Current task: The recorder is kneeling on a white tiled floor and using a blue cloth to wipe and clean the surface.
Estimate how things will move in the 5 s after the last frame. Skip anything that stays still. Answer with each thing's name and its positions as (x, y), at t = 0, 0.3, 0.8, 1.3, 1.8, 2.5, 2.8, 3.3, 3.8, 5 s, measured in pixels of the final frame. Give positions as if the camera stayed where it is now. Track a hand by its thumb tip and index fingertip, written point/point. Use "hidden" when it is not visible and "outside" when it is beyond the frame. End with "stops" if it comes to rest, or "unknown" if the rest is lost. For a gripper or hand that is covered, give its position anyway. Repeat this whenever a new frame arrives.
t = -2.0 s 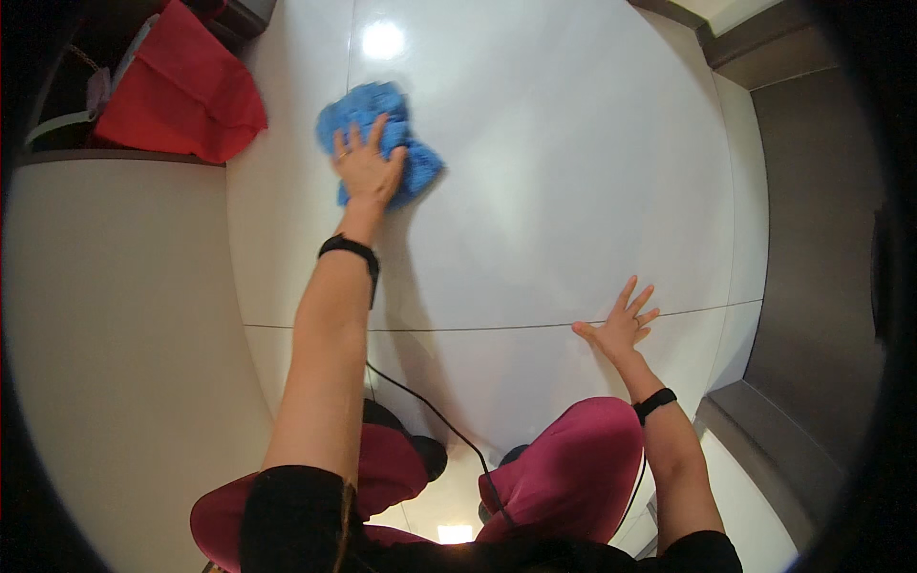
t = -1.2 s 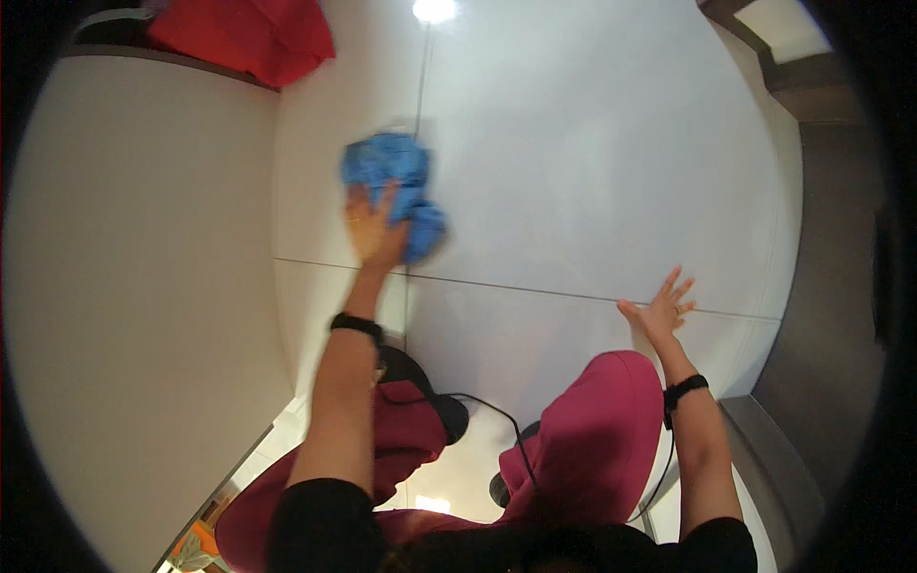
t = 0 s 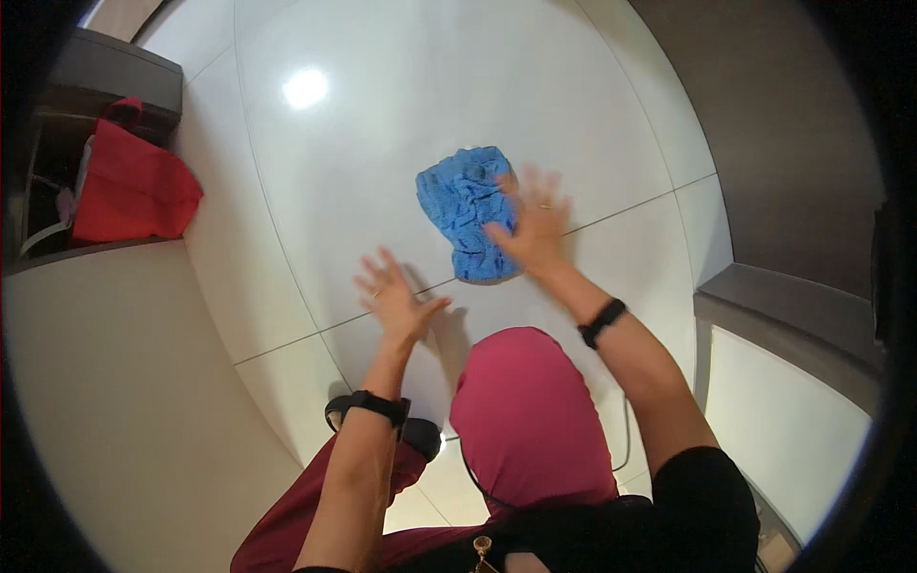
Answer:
blue cleaning cloth: (468, 209) (498, 169) (685, 244) (504, 237) (672, 260) (572, 259) (683, 259) (671, 228) (525, 224) (367, 316)
left hand: (453, 297)/(390, 241) (432, 328)/(374, 268) (433, 331)/(376, 268) (427, 327)/(377, 264) (412, 331)/(362, 266) (411, 325)/(363, 260) (409, 327)/(361, 264) (415, 334)/(363, 269) (427, 322)/(384, 263) (355, 398)/(316, 349)
right hand: (492, 235)/(497, 185) (473, 187)/(464, 154) (667, 231)/(683, 214) (489, 276)/(474, 247) (660, 261)/(677, 236) (557, 279)/(561, 244) (673, 252)/(700, 240) (653, 222)/(670, 204) (490, 233)/(501, 199) (656, 319)/(656, 287)

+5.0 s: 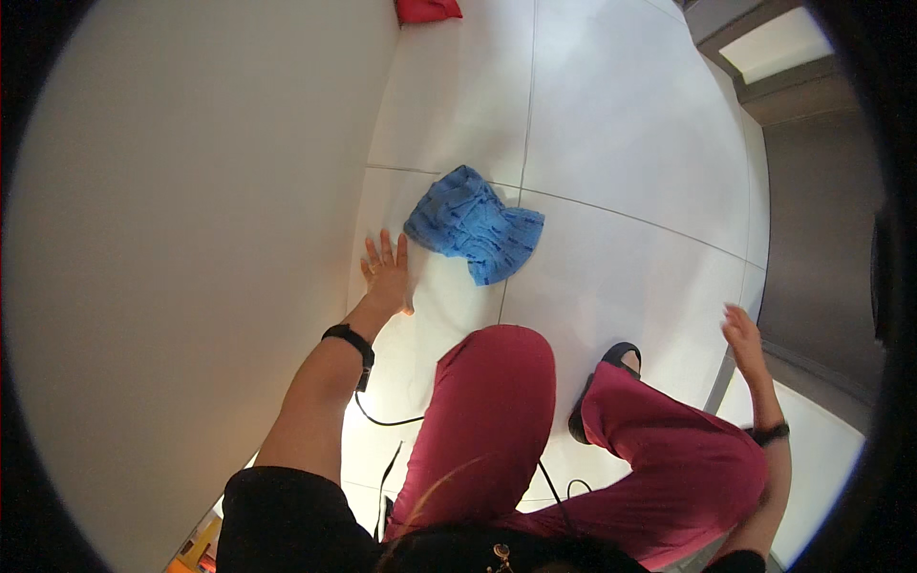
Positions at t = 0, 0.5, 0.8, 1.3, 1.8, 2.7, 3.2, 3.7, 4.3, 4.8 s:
blue cleaning cloth: (474, 225) (465, 210) (414, 174) (478, 129) (513, 248) (515, 247) (514, 258) (690, 296) (620, 300) (671, 435)
left hand: (409, 306)/(397, 233) (510, 258)/(512, 210) (454, 185)/(438, 146) (508, 154)/(513, 120) (519, 303)/(539, 275) (541, 292)/(542, 250) (417, 351)/(411, 289) (501, 350)/(490, 272) unknown
right hand: (723, 324)/(726, 303) (703, 420)/(704, 414) unknown

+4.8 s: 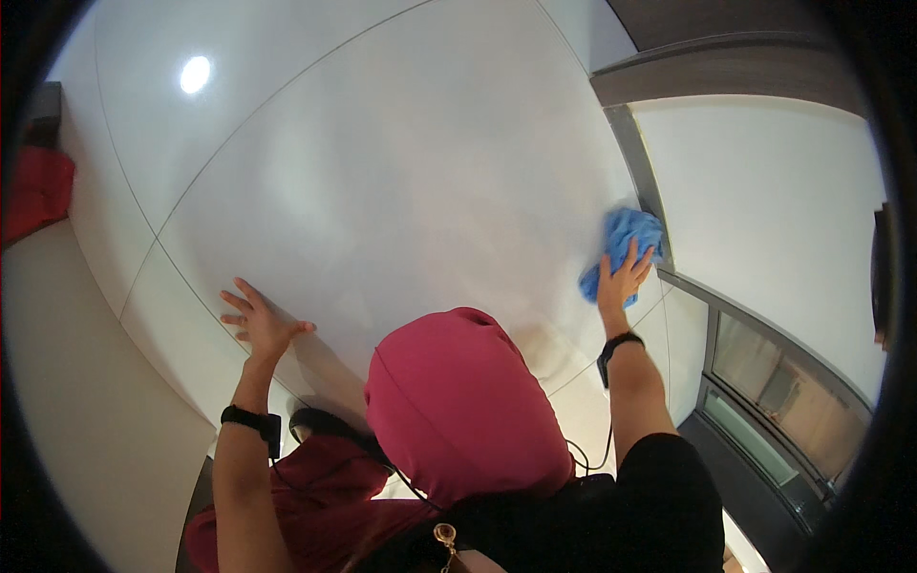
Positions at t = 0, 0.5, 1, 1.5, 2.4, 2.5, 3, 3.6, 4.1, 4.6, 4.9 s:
blue cleaning cloth: (623, 252) (479, 149) (583, 210) (502, 163) (221, 368) (228, 375) (275, 360) stops
left hand: (309, 326)/(234, 277) (307, 325)/(234, 278) (304, 325)/(230, 280) (319, 309)/(241, 261) (314, 437)/(259, 413) (312, 438)/(258, 414) (314, 427)/(260, 402) unknown
right hand: (605, 252)/(631, 233) (450, 161)/(452, 125) (564, 212)/(587, 185) (479, 156)/(496, 123) (247, 373)/(211, 362) (262, 374)/(226, 372) (406, 331)/(398, 284) (385, 435)/(401, 438) (387, 522)/(387, 521) outside (620, 358)/(625, 325)

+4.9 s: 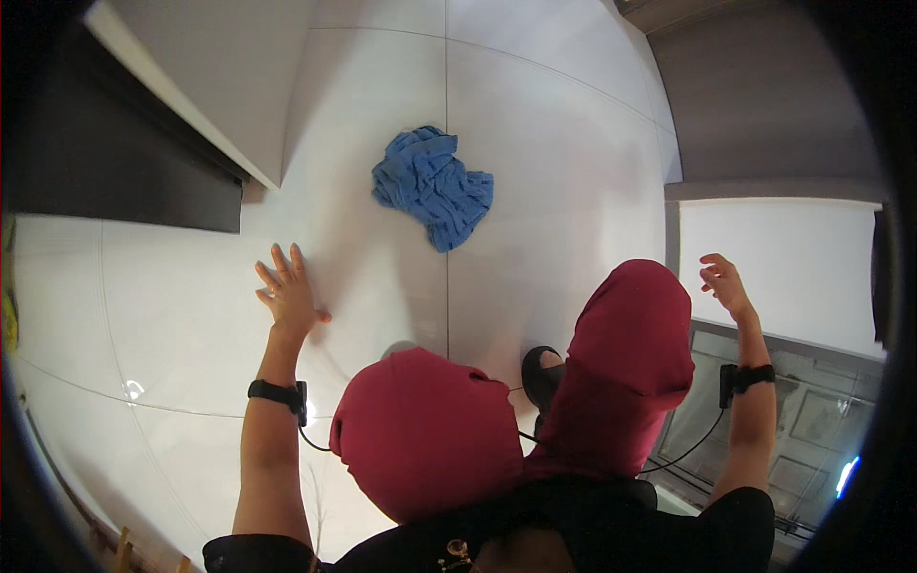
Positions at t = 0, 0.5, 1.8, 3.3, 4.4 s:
blue cleaning cloth: (433, 185) (433, 185) (433, 185) (517, 159) (354, 125)
left hand: (321, 318)/(290, 245) (318, 321)/(283, 247) (402, 277)/(382, 235) (453, 294)/(398, 237) (437, 316)/(361, 308)
right hand: (701, 269)/(700, 258) (596, 451)/(589, 445) (607, 301)/(615, 272) (492, 156)/(498, 133) (327, 136)/(317, 111)

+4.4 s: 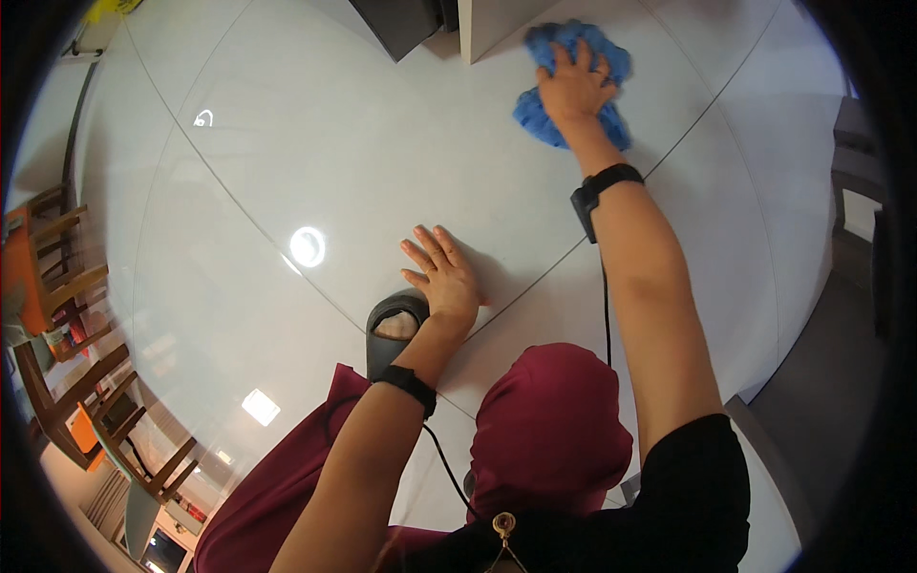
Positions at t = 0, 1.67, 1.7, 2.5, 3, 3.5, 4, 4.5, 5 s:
blue cleaning cloth: (573, 85) (657, 327) (661, 341) (645, 386) (523, 227) (511, 229) (414, 192) (437, 234) (486, 288)
left hand: (483, 297)/(432, 227) (447, 278)/(400, 209) (443, 277)/(396, 208) (437, 234)/(418, 167) (393, 303)/(373, 222) (525, 275)/(555, 244) (429, 212)/(444, 176) (451, 258)/(462, 217) (478, 308)/(516, 280)
right hand: (543, 70)/(553, 43) (639, 327)/(662, 306) (648, 340)/(671, 321) (646, 374)/(663, 376) (488, 226)/(523, 186) (603, 470)/(606, 464) (517, 537)/(521, 534) (523, 520)/(525, 517) outside

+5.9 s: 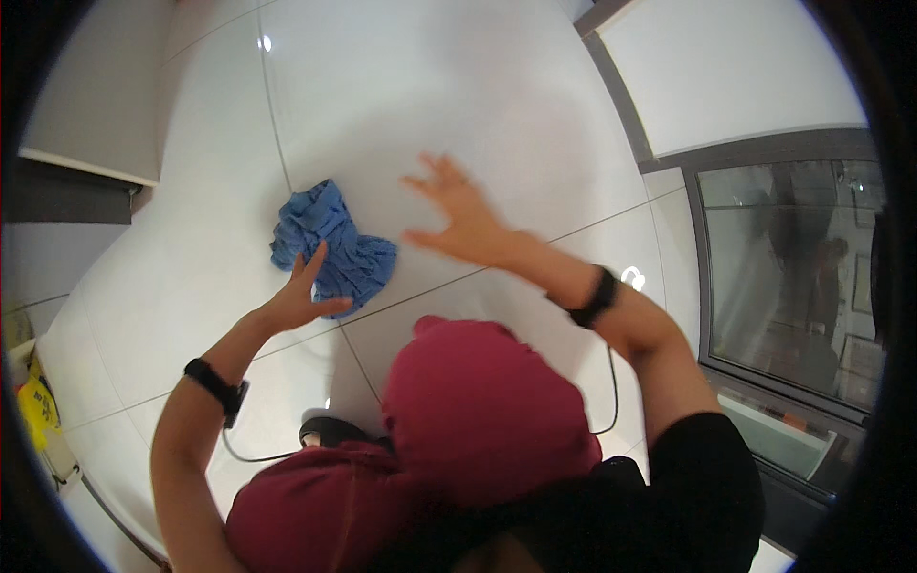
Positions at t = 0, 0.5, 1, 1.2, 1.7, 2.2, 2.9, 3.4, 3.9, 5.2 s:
blue cleaning cloth: (331, 248) (347, 199) (627, 188) (641, 234) (408, 248) (564, 181) (336, 228) (289, 287) (206, 386) (234, 437)
left hand: (344, 296)/(312, 235) (292, 315)/(262, 285) (321, 304)/(299, 265) (315, 303)/(295, 266) (304, 272)/(280, 234) (264, 285)/(231, 258) (287, 407)/(242, 397) (328, 319)/(304, 286) (218, 373)/(198, 374) (241, 423)/(219, 428)
right hand: (406, 237)/(404, 177) (357, 243)/(339, 216) (615, 210)/(630, 184) (619, 242)/(639, 223) (406, 297)/(400, 259) (556, 211)/(567, 182) (343, 269)/(317, 231) (429, 246)/(413, 221) (542, 239)/(528, 212) (504, 206)/(496, 186)

